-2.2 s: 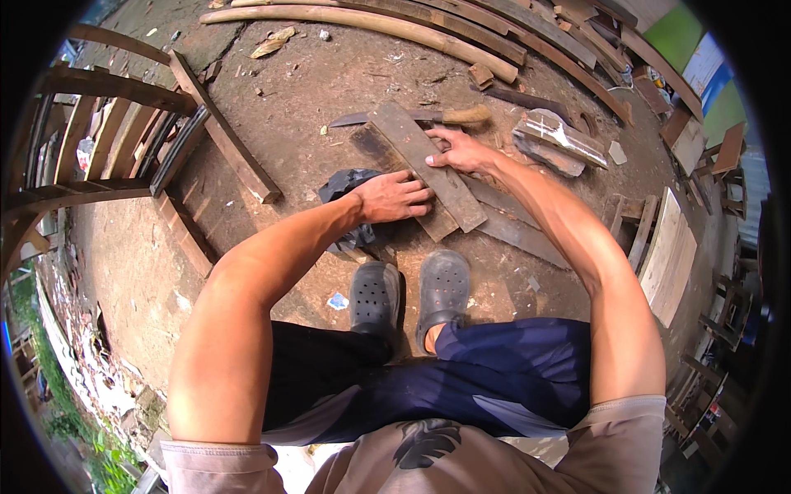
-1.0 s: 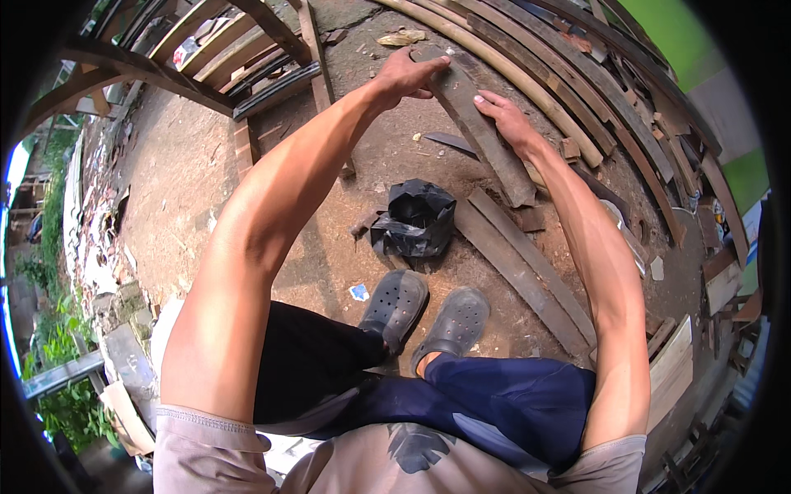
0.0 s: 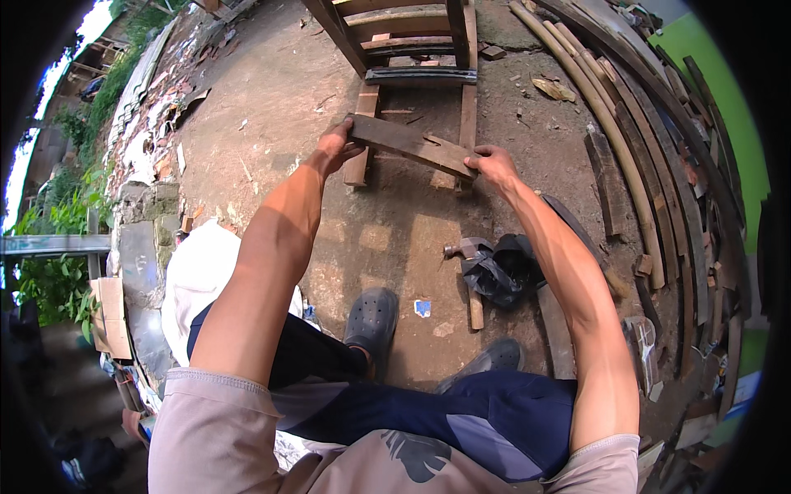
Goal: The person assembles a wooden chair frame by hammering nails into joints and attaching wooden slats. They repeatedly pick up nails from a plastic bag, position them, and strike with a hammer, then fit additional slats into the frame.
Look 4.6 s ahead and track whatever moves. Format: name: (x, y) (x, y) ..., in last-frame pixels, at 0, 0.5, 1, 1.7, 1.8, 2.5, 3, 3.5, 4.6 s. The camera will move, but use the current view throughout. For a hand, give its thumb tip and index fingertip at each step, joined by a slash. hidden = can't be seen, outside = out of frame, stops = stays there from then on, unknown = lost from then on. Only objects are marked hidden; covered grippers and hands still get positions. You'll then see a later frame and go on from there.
short wooden slat with a dark painted side: (412, 146) (410, 166) (415, 167) stops
left hand: (351, 121)/(355, 125) (361, 154)/(355, 157) (363, 156)/(357, 158) stops
right hand: (464, 160)/(473, 153) (467, 164)/(476, 159) (469, 169)/(477, 170) (474, 167)/(479, 167) (476, 167)/(480, 167) (477, 165)/(483, 163) (480, 166)/(485, 166) (481, 167)/(485, 169) (473, 166)/(482, 172)

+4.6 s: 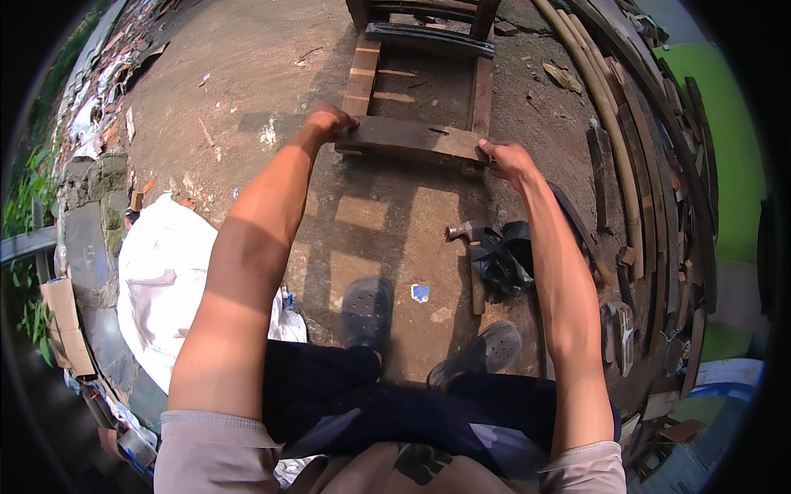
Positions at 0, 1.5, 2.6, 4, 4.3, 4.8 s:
short wooden slat with a dark painted side: (414, 138) (413, 136) (423, 150) (432, 160) (434, 157) (412, 159)
left hand: (357, 121)/(342, 125) (418, 155)/(425, 116) (430, 116)/(435, 137) (461, 146)/(425, 164) (456, 143)/(424, 141) (442, 137)/(420, 145)
right hand: (480, 143)/(484, 149) (493, 140)/(490, 141) (527, 133)/(515, 134) (509, 149)/(503, 165) (511, 148)/(503, 163) (484, 165)/(488, 151)

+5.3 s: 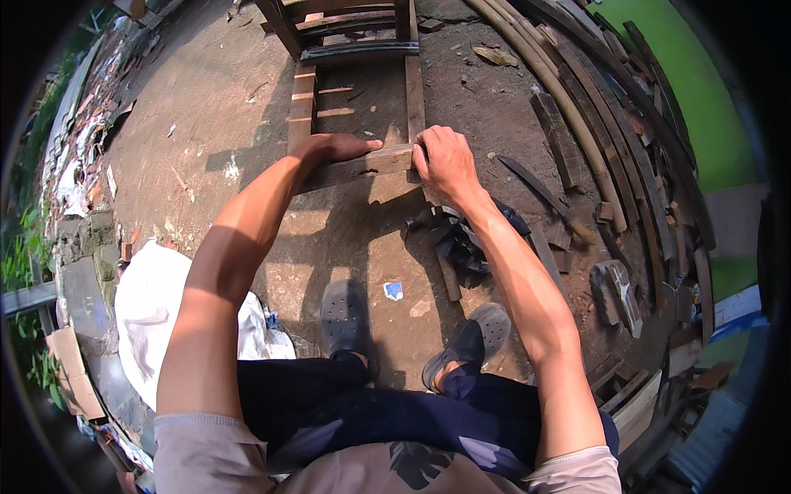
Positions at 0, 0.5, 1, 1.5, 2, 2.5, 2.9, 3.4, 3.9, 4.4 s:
short wooden slat with a dark painted side: (361, 167) (424, 155) (384, 132) (376, 141) (365, 145) stops
left hand: (384, 144)/(367, 151) (441, 131)/(412, 147) (306, 111)/(300, 115) (310, 141)/(304, 150) (304, 142)/(297, 151) (301, 147)/(289, 156) (300, 159)/(297, 151) (298, 150)/(295, 156) (312, 144)/(307, 123) (351, 170)/(344, 127)
right hand: (419, 145)/(426, 142) (476, 137)/(481, 155) (445, 137)/(441, 144) (435, 136)/(440, 143) (426, 142)/(434, 148) (424, 140)/(428, 145) stops

